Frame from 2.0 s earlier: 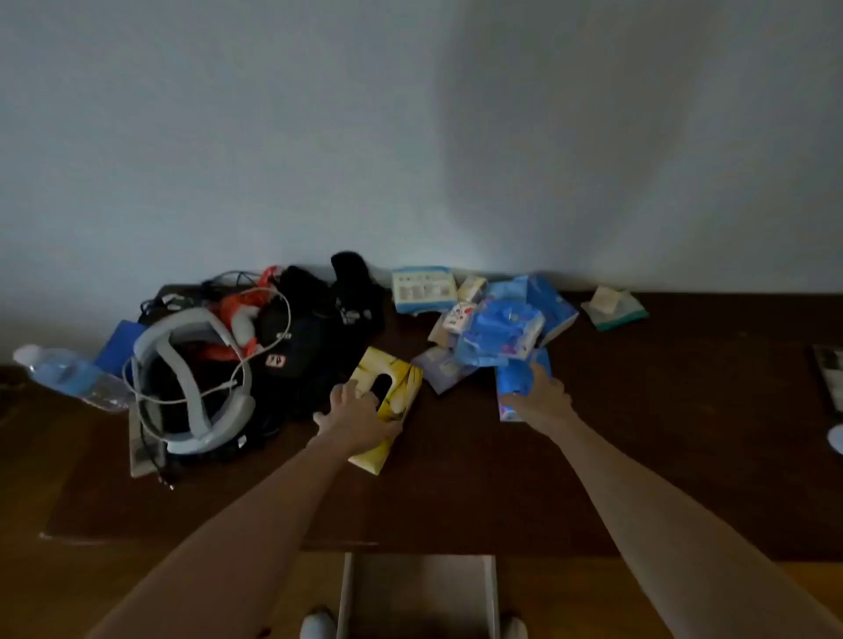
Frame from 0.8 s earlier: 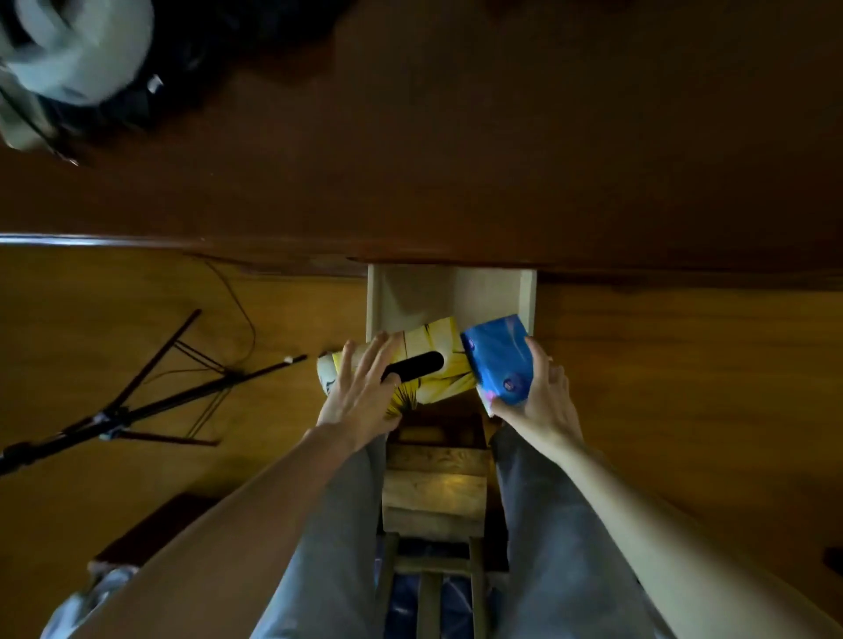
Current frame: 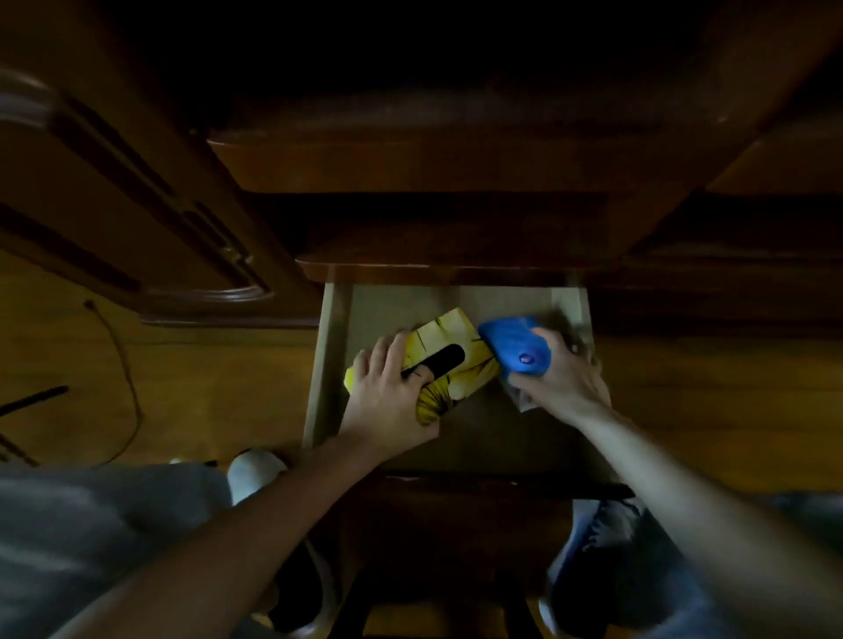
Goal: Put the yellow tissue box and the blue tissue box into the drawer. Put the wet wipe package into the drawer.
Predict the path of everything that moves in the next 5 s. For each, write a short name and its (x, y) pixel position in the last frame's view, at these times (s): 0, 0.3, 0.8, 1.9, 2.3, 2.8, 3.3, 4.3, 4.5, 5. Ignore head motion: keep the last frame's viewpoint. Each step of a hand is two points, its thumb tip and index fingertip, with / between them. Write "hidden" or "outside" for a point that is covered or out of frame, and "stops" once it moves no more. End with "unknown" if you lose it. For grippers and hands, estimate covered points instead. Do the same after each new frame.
yellow tissue box: (424, 368) (404, 392) (400, 393) (392, 430) (391, 429) (390, 426) (385, 432) stops
blue tissue pack: (516, 352) (517, 379) (505, 395) (486, 441) (496, 442) stops
left hand: (441, 425)/(422, 370) (433, 439)/(403, 355) (427, 432)/(394, 366) (430, 425)/(408, 388) (447, 429)/(438, 375) (445, 429)/(432, 379) (420, 412)/(412, 352) outside outside outside
right hand: (504, 379)/(531, 328) (504, 410)/(530, 342) (511, 434)/(531, 365) (502, 459)/(473, 408) (479, 417)/(483, 373) (468, 456)/(474, 398) (461, 413)/(477, 356) outside outside outside

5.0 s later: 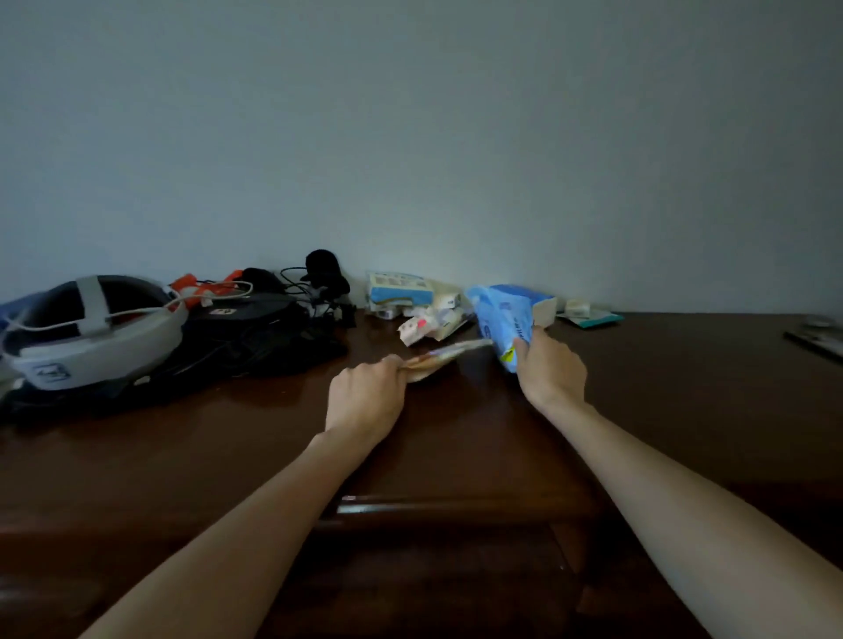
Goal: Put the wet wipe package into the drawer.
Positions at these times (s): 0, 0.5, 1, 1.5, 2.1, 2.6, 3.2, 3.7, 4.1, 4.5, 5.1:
cream patterned wet wipe pack: (441, 356) (315, 622) outside outside outside outside outside outside outside outside outside
light blue wet wipe pack: (502, 324) (508, 632) outside outside outside outside outside outside outside stops
crumpled blue tissue pack: (487, 426) outside outside outside outside outside stops
left hand: (400, 363)/(399, 367) outside outside outside outside outside outside outside outside outside outside
right hand: (519, 336)/(532, 339) outside/(580, 619) outside outside outside outside outside outside outside outside outside

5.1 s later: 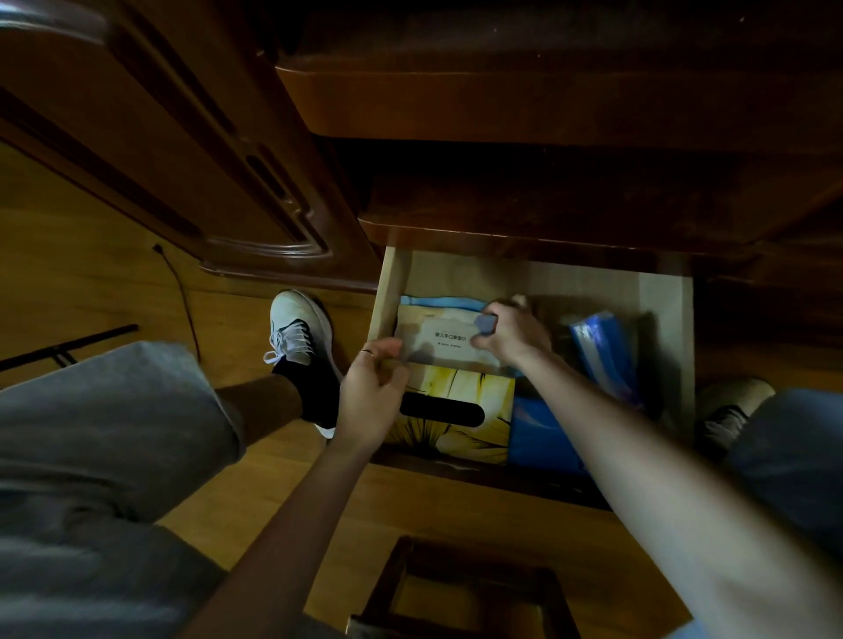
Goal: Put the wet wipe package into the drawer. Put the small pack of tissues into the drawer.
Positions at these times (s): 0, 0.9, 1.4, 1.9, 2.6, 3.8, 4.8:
cream patterned wet wipe pack: (448, 339) (471, 387) (466, 436) hidden hidden hidden hidden
cream patterned wet wipe pack: hidden hidden outside outside outside (456, 399) (446, 341)
small red and white tissue pack: hidden outside outside outside outside (403, 381) (400, 362)
small yellow tissue pack: hidden hidden hidden hidden hidden (641, 427) (559, 365)
left hand: (401, 362)/(399, 343) (462, 373)/(466, 347) unknown
right hand: (470, 340)/(482, 314) (612, 288)/(594, 257) unknown

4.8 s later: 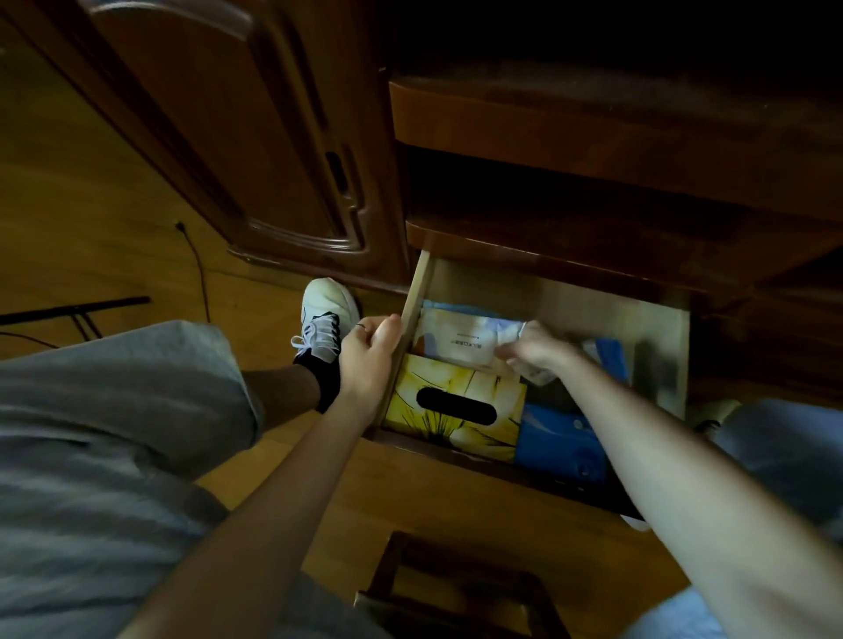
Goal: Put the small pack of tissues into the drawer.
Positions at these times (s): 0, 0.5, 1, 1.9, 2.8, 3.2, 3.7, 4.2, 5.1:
small red and white tissue pack: (438, 353) (433, 348) (531, 363) (512, 380) (516, 404) (529, 401) (651, 437) (621, 470) hidden
small yellow tissue pack: (579, 371) (553, 355) (653, 395) (631, 421) (624, 472) (624, 477) (624, 477) hidden hidden
left hand: (396, 320)/(400, 327) (444, 322)/(455, 327) (557, 343)/(542, 362) (541, 377)/(514, 361) (550, 407)/(519, 383) (558, 401)/(534, 379) (569, 431)/(565, 395) (531, 446)/(538, 415) unknown
right hand: (491, 343)/(498, 347) (529, 324)/(543, 349) (645, 390)/(649, 364) (623, 400)/(619, 372) (646, 464)/(624, 430) (638, 438)/(631, 417) (649, 424)/(648, 396) (640, 435)/(618, 404) outside

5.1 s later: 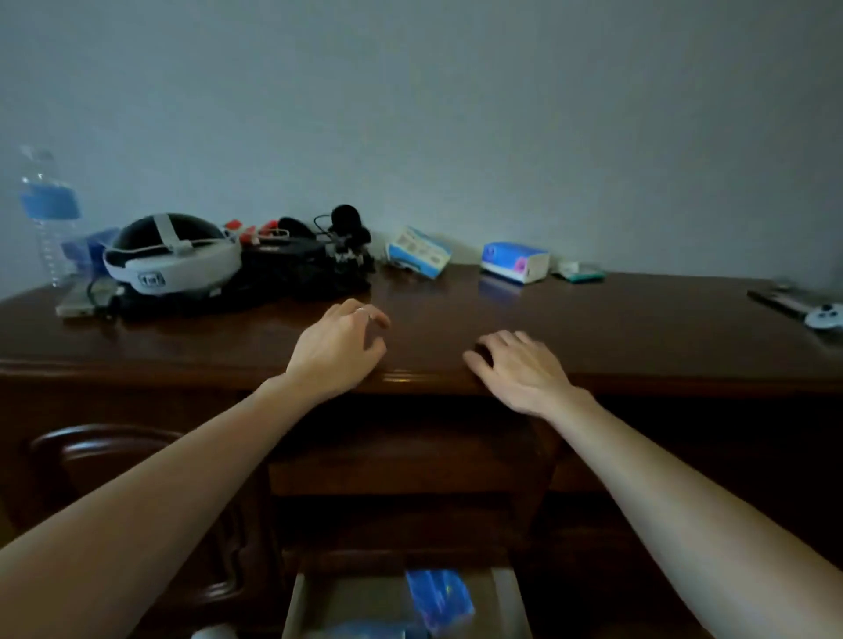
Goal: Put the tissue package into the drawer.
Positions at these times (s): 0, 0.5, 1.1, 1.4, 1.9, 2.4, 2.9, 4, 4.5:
pale yellow and blue soft package: (419, 252) (419, 252) (413, 260) (413, 286) (417, 347) outside outside outside outside
small yellow tissue pack: hidden hidden hidden (417, 263) (432, 322) outside outside outside outside
left hand: (381, 338)/(386, 321) (398, 286)/(395, 270) (395, 256)/(385, 239) (389, 272)/(393, 254) (432, 379)/(394, 329) outside/(322, 629) outside/(351, 638) outside/(335, 638) outside
right hand: (466, 350)/(479, 343) (425, 288)/(435, 266) (419, 226)/(405, 225) (416, 265)/(420, 275) (423, 320)/(422, 319) (468, 615)/(460, 632) outside outside outside

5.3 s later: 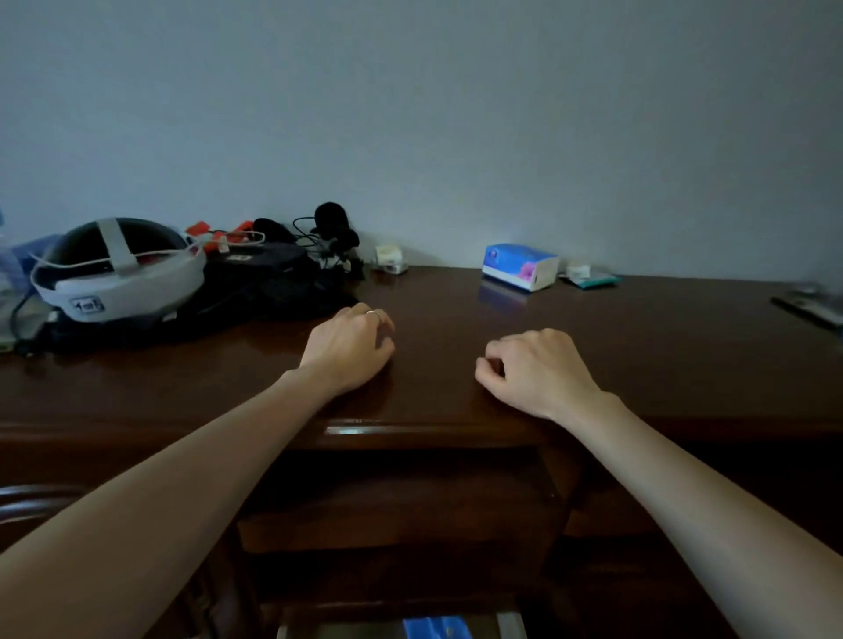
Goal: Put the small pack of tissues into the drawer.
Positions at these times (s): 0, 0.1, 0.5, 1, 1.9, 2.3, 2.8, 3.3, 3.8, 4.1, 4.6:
blue tissue pack with pink flower: (519, 266) (519, 266) (519, 266) (496, 265) (495, 279) (460, 328) (460, 380) hidden hidden hidden hidden
flat teal and white packet: (594, 279) (594, 279) (594, 279) (594, 279) (559, 283) (553, 313) (537, 382) hidden hidden hidden hidden
pair of small patterned tissue packs: (389, 260) (389, 260) (412, 265) (443, 273) hidden hidden (379, 620) outside outside outside outside
small yellow tissue pack: (578, 270) (578, 270) (578, 270) (578, 270) (542, 299) (513, 322) (527, 593) outside outside outside outside
left hand: (388, 336)/(393, 329) (392, 319)/(395, 309) (414, 261)/(412, 237) (449, 270)/(443, 262) (472, 291)/(484, 259) (430, 353)/(439, 302) (409, 621)/(380, 546) outside outside outside outside
right hand: (477, 355)/(500, 378) (463, 336)/(497, 364) (452, 288)/(456, 266) (518, 236)/(525, 257) (527, 289)/(522, 285) (508, 342)/(517, 328) (538, 587)/(550, 544) outside outside outside outside

